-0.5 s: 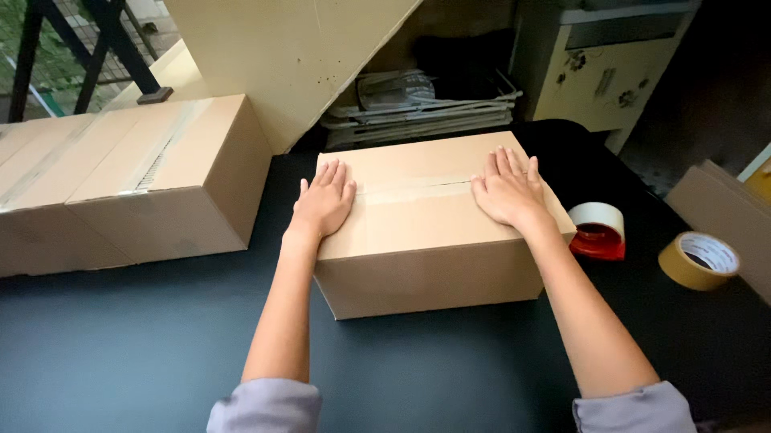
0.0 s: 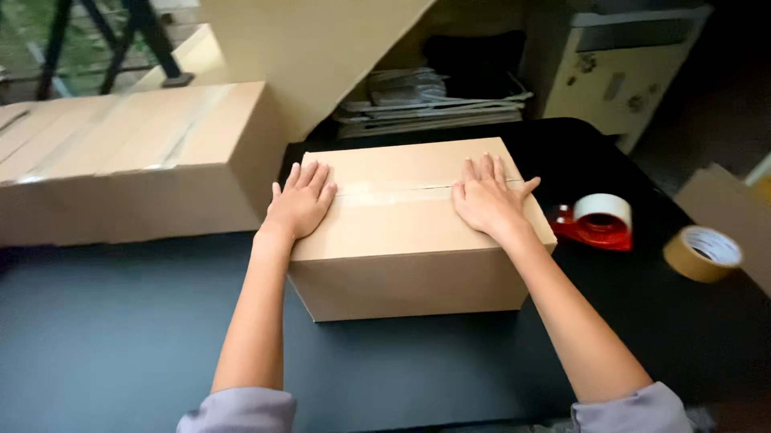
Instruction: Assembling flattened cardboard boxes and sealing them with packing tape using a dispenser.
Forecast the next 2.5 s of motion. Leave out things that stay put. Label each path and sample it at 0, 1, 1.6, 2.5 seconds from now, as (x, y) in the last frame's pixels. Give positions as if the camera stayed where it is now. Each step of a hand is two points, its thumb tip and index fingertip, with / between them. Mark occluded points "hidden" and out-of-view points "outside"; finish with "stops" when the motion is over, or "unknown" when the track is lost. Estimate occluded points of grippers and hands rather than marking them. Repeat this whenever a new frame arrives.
taped brown cardboard box: (416, 225) (109, 361) (3, 384) outside
left hand: (334, 186)/(325, 168) outside outside outside
right hand: (460, 184)/(469, 163) (203, 328)/(169, 238) (127, 306)/(88, 270) outside

